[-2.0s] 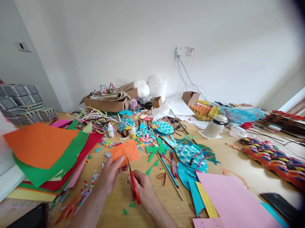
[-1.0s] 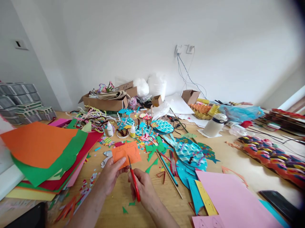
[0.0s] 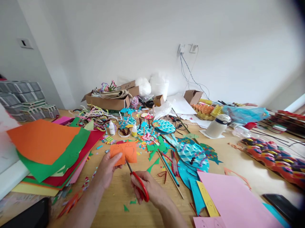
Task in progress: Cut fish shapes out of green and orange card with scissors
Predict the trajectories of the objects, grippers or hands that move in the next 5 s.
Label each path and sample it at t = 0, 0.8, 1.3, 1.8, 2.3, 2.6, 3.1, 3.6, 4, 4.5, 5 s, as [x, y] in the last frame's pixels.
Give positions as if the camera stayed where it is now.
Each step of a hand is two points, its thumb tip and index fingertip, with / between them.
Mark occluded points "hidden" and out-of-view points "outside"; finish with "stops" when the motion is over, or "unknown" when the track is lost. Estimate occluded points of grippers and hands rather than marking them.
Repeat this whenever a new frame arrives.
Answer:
red-handled scissors: [136, 179] [138, 178] [137, 178] [137, 178] [137, 178] [138, 177] [138, 176] [138, 176] [150, 168] [164, 160] [151, 162]
orange card with fish outline: [122, 153] [127, 155] [127, 156] [127, 156] [128, 156] [129, 158] [130, 159] [129, 163] [124, 169] [136, 189] [135, 159]
orange card offcut: hidden hidden hidden hidden hidden hidden hidden hidden [140, 168] [151, 221] [151, 221]
left hand: [125, 153]/[123, 153] [129, 156]/[130, 154] [130, 157]/[130, 154] [130, 157]/[131, 154] [131, 158]/[131, 155] [133, 159]/[133, 156] [133, 161]/[135, 158] [133, 164]/[136, 160] [132, 167]/[133, 163] [143, 186]/[143, 182] [143, 160]/[141, 160]
right hand: [130, 173]/[132, 188] [131, 172]/[133, 185] [131, 171]/[132, 184] [129, 171]/[132, 183] [131, 169]/[133, 183] [132, 167]/[132, 182] [133, 168]/[132, 181] [132, 168]/[133, 181] [147, 158]/[144, 170] [162, 152]/[157, 159] [141, 165]/[146, 163]

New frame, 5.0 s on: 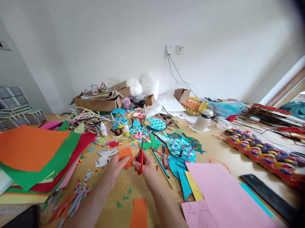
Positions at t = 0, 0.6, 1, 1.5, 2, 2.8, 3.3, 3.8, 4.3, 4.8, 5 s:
red-handled scissors: [141, 158] [134, 168] [133, 168] [131, 173] [142, 161] [129, 175] stops
orange card with fish outline: [126, 156] [117, 154] [115, 152] [110, 147] [127, 154] [112, 144] stops
left hand: [133, 156]/[132, 156] [126, 154]/[122, 157] [124, 151]/[120, 156] [119, 147]/[115, 153] [130, 156]/[128, 163] [120, 148]/[119, 150] stops
right hand: [131, 161]/[137, 159] [128, 161]/[130, 170] [125, 164]/[128, 170] [123, 166]/[127, 174] [131, 162]/[135, 161] [121, 169]/[125, 180] stops

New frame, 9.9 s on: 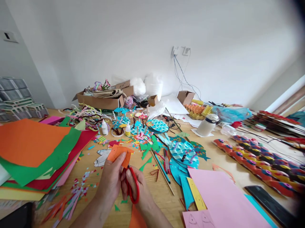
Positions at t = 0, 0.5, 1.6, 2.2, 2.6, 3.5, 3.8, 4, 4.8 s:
left hand: [127, 153]/[124, 159] [130, 154]/[126, 165] stops
right hand: [127, 169]/[120, 181] [128, 168]/[121, 183] [129, 167]/[123, 184] stops

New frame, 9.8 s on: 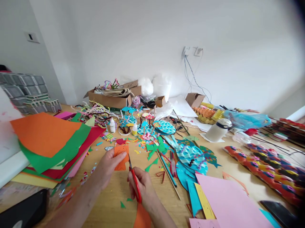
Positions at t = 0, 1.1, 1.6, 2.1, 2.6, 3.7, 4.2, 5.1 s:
orange card with fish outline: [121, 156] [121, 158] [120, 159] [121, 160] [121, 161] [121, 164] [120, 165] [119, 167]

